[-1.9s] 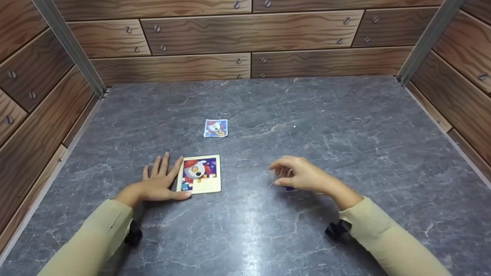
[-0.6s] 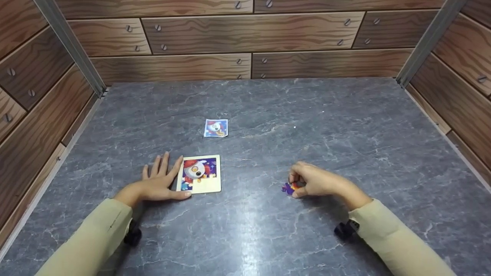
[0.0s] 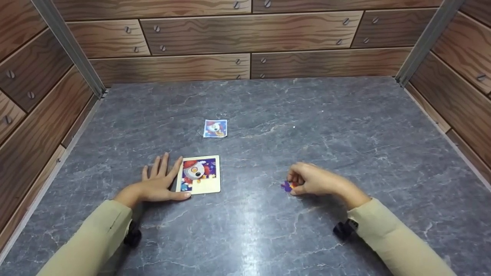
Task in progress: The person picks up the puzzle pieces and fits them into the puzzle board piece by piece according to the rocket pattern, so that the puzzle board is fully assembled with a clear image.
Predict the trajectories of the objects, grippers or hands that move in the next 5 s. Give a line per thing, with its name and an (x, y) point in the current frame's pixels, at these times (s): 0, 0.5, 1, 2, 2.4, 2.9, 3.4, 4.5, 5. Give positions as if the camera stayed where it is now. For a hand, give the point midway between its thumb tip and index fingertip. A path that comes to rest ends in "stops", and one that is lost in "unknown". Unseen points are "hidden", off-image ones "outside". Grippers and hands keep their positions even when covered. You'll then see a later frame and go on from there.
purple and red puzzle piece: (290, 186) (290, 186) (289, 186) (263, 172) (244, 170) (223, 169) (204, 174) (198, 182) (197, 184)
right hand: (296, 190) (295, 190) (293, 190) (268, 177) (251, 175) (229, 174) (214, 178) (207, 189) (207, 189)

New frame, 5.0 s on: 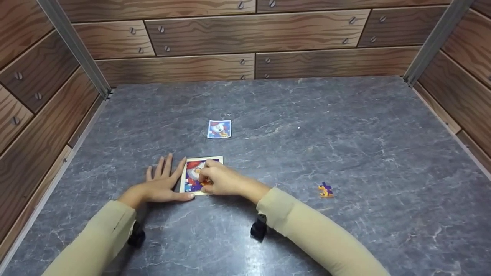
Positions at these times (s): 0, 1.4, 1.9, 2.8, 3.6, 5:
right hand: (211, 190) (218, 187) (248, 182) (305, 175) (330, 191) (330, 190)

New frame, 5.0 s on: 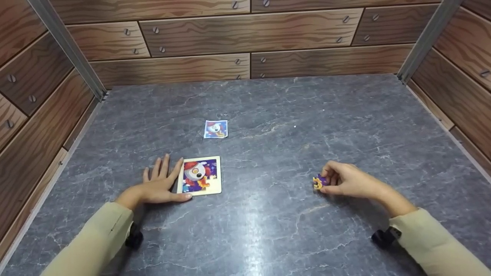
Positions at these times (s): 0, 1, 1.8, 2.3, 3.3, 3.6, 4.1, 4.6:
purple and yellow puzzle piece: (320, 182) (294, 173) (250, 173) (230, 176) (212, 184) stops
right hand: (326, 188) (301, 179) (259, 180) (240, 181) (223, 187) (220, 185) (221, 191) unknown

